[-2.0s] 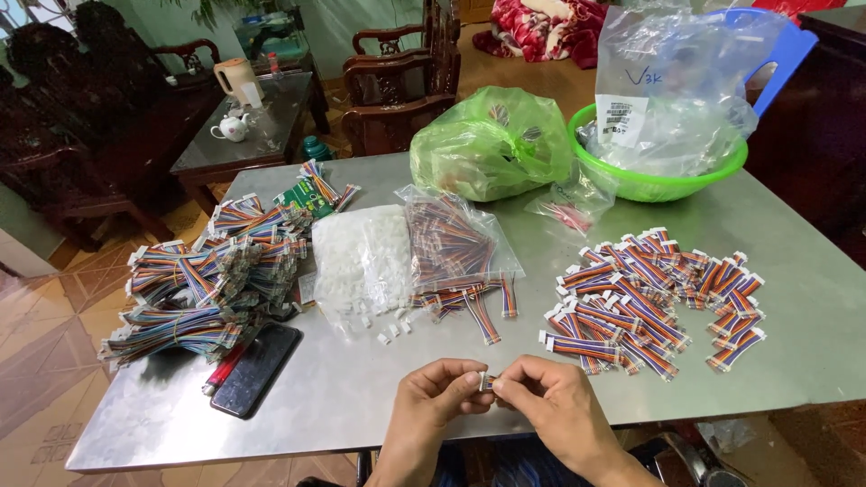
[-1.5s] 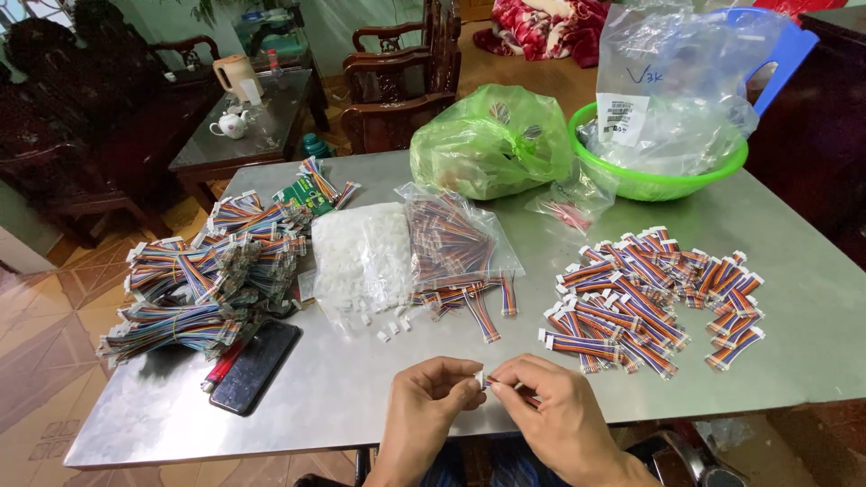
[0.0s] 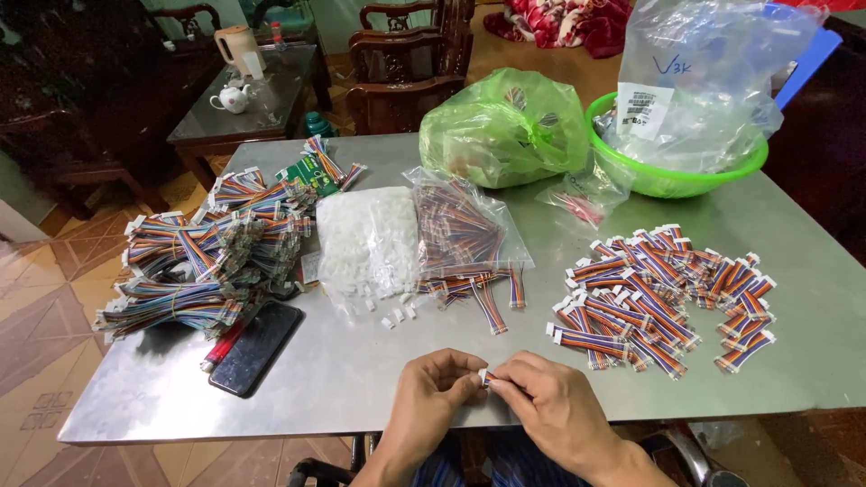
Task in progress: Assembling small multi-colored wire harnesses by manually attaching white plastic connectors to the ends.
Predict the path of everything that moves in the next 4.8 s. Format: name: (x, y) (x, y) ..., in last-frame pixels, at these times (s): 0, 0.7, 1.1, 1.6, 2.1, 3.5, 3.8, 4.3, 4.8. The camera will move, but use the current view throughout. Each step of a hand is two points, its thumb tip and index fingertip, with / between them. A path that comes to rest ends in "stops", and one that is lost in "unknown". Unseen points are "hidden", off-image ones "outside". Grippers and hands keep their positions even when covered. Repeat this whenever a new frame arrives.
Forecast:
multi-colored ribbon cable: (494, 380) (489, 381) (490, 383) (492, 377) (573, 336) (585, 339) stops
white plastic connector: (483, 377) (484, 377) (505, 362) (528, 346) (548, 332) (554, 322) stops
multi-colored ribbon cable: (489, 307) (489, 307) (489, 307) (489, 307) (487, 305) (504, 364) (504, 376) (504, 395) (503, 404)
left hand: (483, 374)/(487, 371) (483, 364)/(484, 384) (481, 362)/(477, 387) (480, 359)/(474, 382) (513, 347)/(503, 338) (500, 392)/(478, 339) (499, 403)/(478, 343) (484, 375)/(496, 372) (502, 372)/(501, 377)
right hand: (491, 384)/(489, 380) (488, 381)/(491, 398) (489, 381)/(490, 393) (487, 381)/(490, 397) (557, 342)/(563, 328) (489, 377)/(491, 388) (493, 372)/(503, 387) (492, 378)/(505, 396) (487, 382)/(500, 403)

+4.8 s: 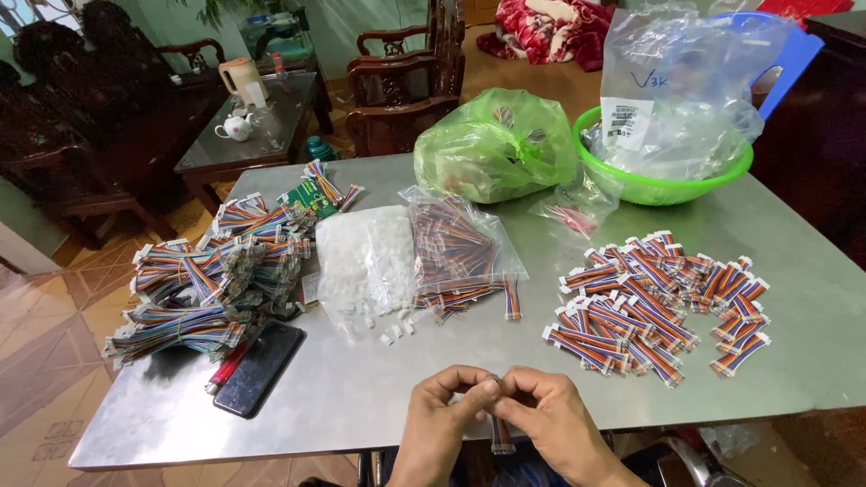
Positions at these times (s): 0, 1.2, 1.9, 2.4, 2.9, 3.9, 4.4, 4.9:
multi-colored ribbon cable: (498, 415) (485, 391) (501, 375) (493, 379) (496, 384) stops
white plastic connector: hidden hidden (392, 360) (477, 374) (483, 381) stops
left hand: (496, 384)/(495, 389) (483, 378)/(482, 384) (413, 358)/(418, 347) (474, 367)/(482, 363) (480, 372)/(489, 371) (484, 383)/(490, 380) (486, 385)/(494, 382) (484, 381)/(488, 378)
right hand: (482, 395)/(495, 415) (482, 387)/(487, 401) (500, 377)/(507, 394) (494, 383)/(491, 394) (499, 384)/(496, 396) (498, 385)/(498, 401) (494, 387)/(494, 401) (491, 392)/(495, 407)

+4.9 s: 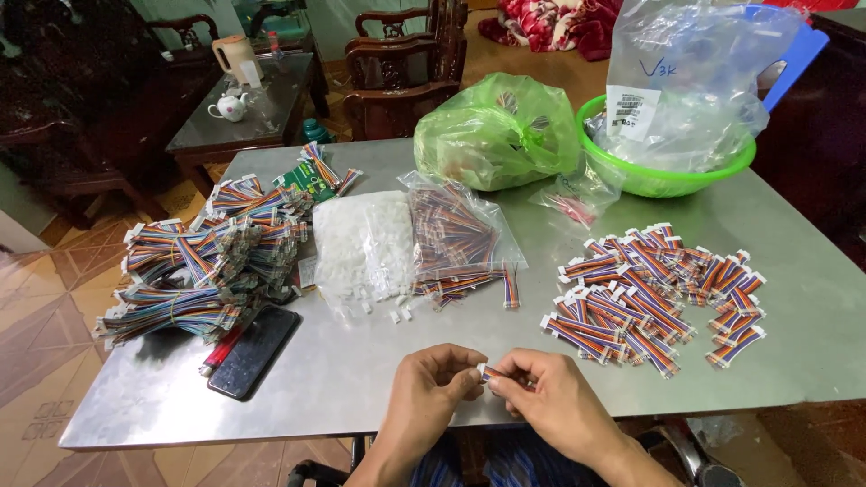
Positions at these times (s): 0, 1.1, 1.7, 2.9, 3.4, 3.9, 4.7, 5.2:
multi-colored ribbon cable: (498, 376) (501, 399) (523, 359) hidden (575, 339) stops
white plastic connector: (482, 372) (479, 383) (507, 346) hidden (548, 315) stops
multi-colored ribbon cable: (510, 288) (510, 288) (510, 288) (498, 321) (493, 346) (493, 364) (485, 364) (500, 377)
left hand: (482, 370)/(486, 367) (476, 369)/(478, 386) (501, 351)/(500, 358) (482, 358)/(495, 332) (487, 370)/(470, 346) (488, 390)/(474, 354) (486, 382)/(463, 342) (495, 406)/(480, 363)
right hand: (489, 380)/(493, 395) (485, 379)/(483, 396) (510, 358)/(512, 372) (505, 331)/(501, 327) (482, 368)/(487, 382) (480, 370)/(492, 386) (478, 385)/(475, 387) (494, 361)/(501, 376)

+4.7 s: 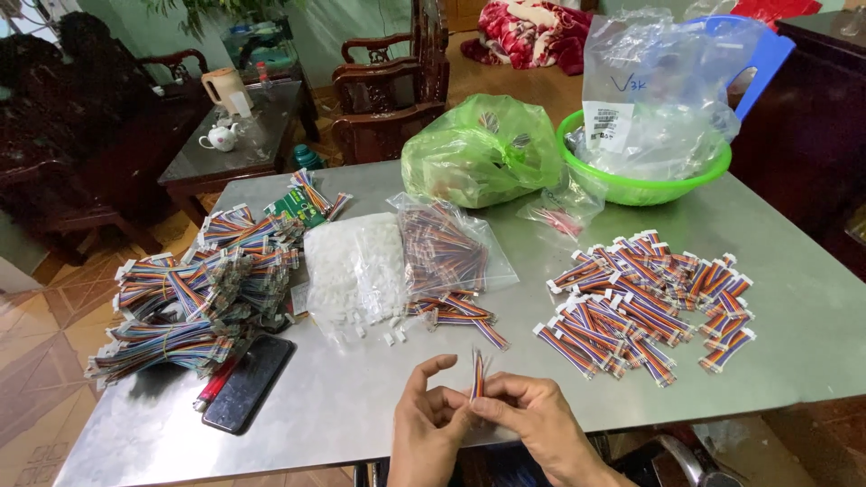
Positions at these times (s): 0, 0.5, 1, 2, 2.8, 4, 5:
multi-colored ribbon cable: (478, 383) (492, 395) (485, 429) (477, 394) (494, 382) (484, 389) (486, 396)
white plastic connector: hidden hidden hidden hidden (378, 351) (467, 383) (472, 394)
left hand: (480, 401)/(455, 361) (490, 425)/(473, 382) (485, 394)/(477, 403) (471, 381)/(465, 399) (394, 360)/(390, 364) (461, 380)/(471, 368) (467, 386)/(477, 382)
right hand: (472, 404)/(469, 407) (487, 379)/(495, 393) (482, 407)/(485, 419) (481, 396)/(481, 409) (491, 385)/(499, 401) (483, 389)/(482, 400) (484, 393)/(493, 416)

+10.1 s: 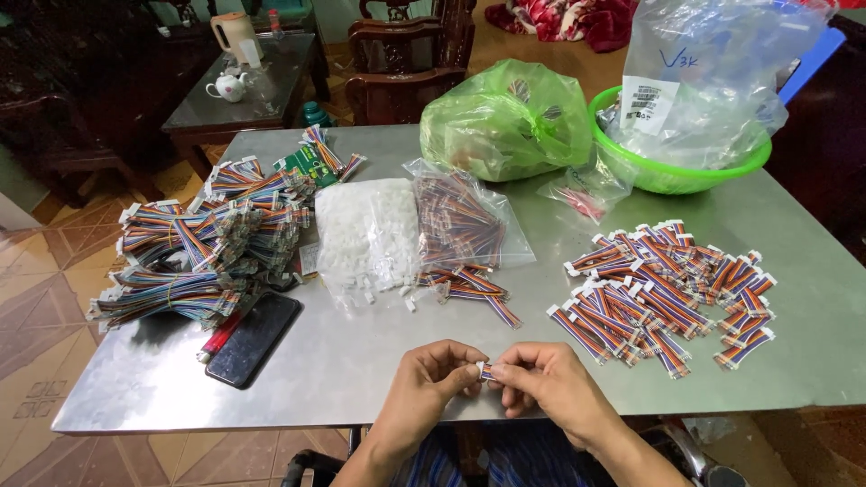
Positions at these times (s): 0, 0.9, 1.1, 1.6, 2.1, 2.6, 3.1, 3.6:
multi-colored ribbon cable: (497, 373) (487, 374) (490, 381) (507, 393) (499, 375) (604, 302) hidden hidden
white plastic connector: (482, 371) (481, 375) (481, 376) (483, 375) (537, 329) (583, 290) hidden hidden
multi-colored ribbon cable: hidden hidden hidden hidden (440, 274) (452, 271) (462, 267) (457, 304)
left hand: (482, 366)/(486, 366) (482, 358)/(482, 376) (481, 356)/(481, 379) (479, 356)/(476, 379) (490, 352)/(489, 371) (433, 287)/(460, 262) (451, 291)/(467, 297) (451, 333)/(453, 320)
right hand: (492, 369)/(493, 383) (487, 372)/(485, 386) (487, 372)/(492, 387) (488, 373)/(492, 392) (496, 369)/(502, 391) (592, 303)/(592, 305) (527, 329)/(511, 316) (520, 320)/(512, 313)

